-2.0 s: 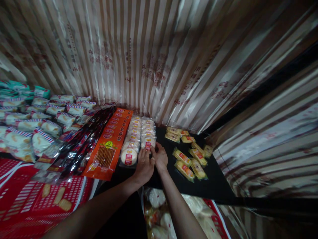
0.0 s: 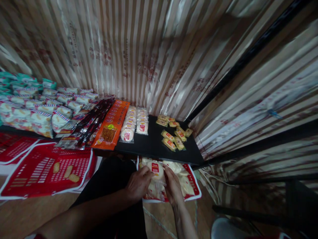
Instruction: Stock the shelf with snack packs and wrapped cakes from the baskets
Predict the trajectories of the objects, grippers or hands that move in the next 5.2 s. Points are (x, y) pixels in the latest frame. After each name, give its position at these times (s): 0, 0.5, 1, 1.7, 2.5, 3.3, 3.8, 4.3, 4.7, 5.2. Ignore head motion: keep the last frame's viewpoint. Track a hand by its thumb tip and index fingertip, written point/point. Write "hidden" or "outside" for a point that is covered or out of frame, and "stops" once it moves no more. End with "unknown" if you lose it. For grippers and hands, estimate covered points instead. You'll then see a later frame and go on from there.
white round rice cracker pack with red label: (156, 169) (152, 160) (149, 149) (146, 137) (144, 133) stops
left hand: (150, 178)/(155, 179) (140, 166)/(149, 163) (135, 147)/(141, 142) (141, 142)/(144, 136) (144, 139)/(145, 133) (145, 141)/(148, 136) (148, 168)/(150, 163) (149, 163)/(150, 160) (150, 169)/(152, 167) (144, 164)/(144, 160)
right hand: (165, 167)/(163, 165) (159, 157)/(157, 155) (153, 152)/(155, 150) (148, 139)/(150, 136) (147, 133)/(150, 133) (150, 135)/(152, 133) (153, 165)/(150, 164) (151, 166)/(147, 162) (150, 168)/(149, 162) (155, 165)/(152, 162)

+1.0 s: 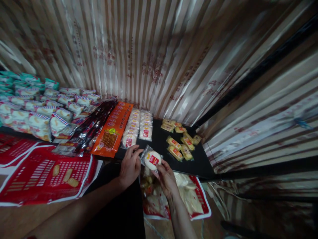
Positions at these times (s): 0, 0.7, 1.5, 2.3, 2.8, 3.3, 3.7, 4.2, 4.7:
white round rice cracker pack with red label: (153, 159) (149, 144) (147, 139) stops
white round rice cracker pack with red label: hidden hidden hidden hidden hidden hidden (151, 177) (154, 183) (152, 171)
left hand: (137, 158)/(144, 151) (144, 150)/(147, 143) (147, 146)/(148, 139) (149, 149)/(151, 144) (150, 180)/(153, 174) (152, 173)/(153, 170) (152, 181)/(155, 179) (146, 176)/(146, 171) (148, 172)/(148, 170)
right hand: (156, 164)/(159, 160) (151, 147)/(154, 143) (151, 140)/(153, 139) (153, 143)/(156, 140) (156, 176)/(153, 174) (154, 177)/(150, 171) (153, 179)/(152, 171) (159, 180)/(156, 174) (157, 171)/(155, 165)

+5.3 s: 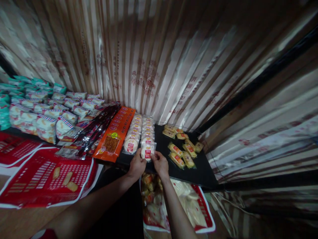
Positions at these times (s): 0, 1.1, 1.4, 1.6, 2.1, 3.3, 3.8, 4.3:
white round rice cracker pack with red label: hidden hidden hidden hidden hidden (154, 186) (147, 171) (146, 156)
left hand: (144, 160)/(143, 149) (143, 162)/(146, 151) (144, 163)/(147, 152) (144, 163)/(150, 156) (155, 193)/(160, 194) (149, 182)/(149, 183) (140, 173)/(143, 169) (140, 169)/(144, 159)
right hand: (152, 154)/(152, 153) (151, 150)/(154, 148) (150, 150)/(154, 146) (152, 151)/(155, 147) (172, 186)/(176, 182) (162, 184)/(159, 179) (152, 170)/(150, 167) (152, 155)/(152, 152)

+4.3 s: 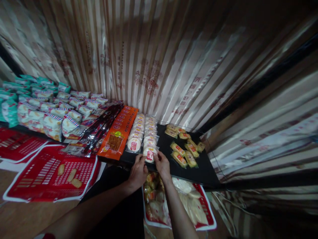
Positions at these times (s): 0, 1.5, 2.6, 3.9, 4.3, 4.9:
white round rice cracker pack with red label: (150, 155) (150, 149) (150, 146) stops
white round rice cracker pack with red label: hidden hidden hidden (157, 185) (144, 172) (135, 173)
left hand: (144, 167)/(148, 157) (147, 156)/(145, 147) (149, 158)/(153, 150) (152, 199)/(155, 183) (139, 174)/(142, 172) (134, 167)/(135, 167)
right hand: (155, 154)/(154, 151) (154, 150)/(157, 146) (157, 152)/(160, 147) (164, 183)/(165, 185) (153, 171)/(152, 174) (142, 169)/(146, 155)

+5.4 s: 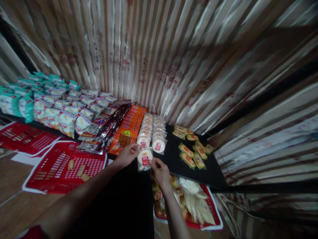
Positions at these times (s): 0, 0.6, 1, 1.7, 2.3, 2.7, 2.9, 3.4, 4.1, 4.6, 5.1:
white round rice cracker pack with red label: (145, 159) (143, 150) (144, 149) (144, 146) (144, 144) (144, 143) stops
white round rice cracker pack with red label: hidden (173, 199) (173, 199) (173, 199) (173, 199) (173, 199) (173, 199) (173, 199) (169, 200) (169, 193) (164, 181)
left hand: (139, 151)/(140, 147) (138, 158)/(141, 150) (141, 154)/(144, 148) (142, 154)/(145, 147) (144, 150)/(145, 144) (144, 149)/(145, 143) (142, 151)/(145, 144) (159, 193)/(164, 195) (161, 207)/(167, 196) (165, 199)/(169, 189) (161, 176)/(163, 178)
right hand: (150, 160)/(149, 160) (147, 152)/(148, 152) (147, 152)/(150, 149) (148, 152)/(151, 147) (148, 151)/(149, 144) (147, 149)/(149, 142) (148, 153)/(150, 145) (178, 199)/(179, 192) (173, 198)/(174, 190) (175, 183)/(172, 185) (173, 181)/(173, 176)

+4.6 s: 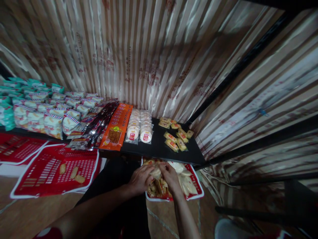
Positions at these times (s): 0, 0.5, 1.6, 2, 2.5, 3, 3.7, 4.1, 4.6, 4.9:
white round rice cracker pack with red label: (156, 171) (151, 163) (133, 144) (133, 140) stops
left hand: (152, 177)/(156, 169) (148, 159)/(151, 161) (129, 141)/(131, 135) (129, 136)/(132, 132) (129, 138)/(129, 130) (130, 140)/(131, 132) (131, 143)/(134, 139) (144, 165)/(149, 164) (138, 180)/(146, 179) (142, 186)/(149, 187)
right hand: (160, 163)/(158, 166) (158, 161)/(159, 159) (138, 145)/(139, 147) (139, 144)/(138, 144) (134, 143)/(136, 140) (134, 142)/(136, 139) (164, 163)/(164, 160) (173, 168)/(177, 164) (171, 170)/(172, 168) (162, 173)/(162, 164)

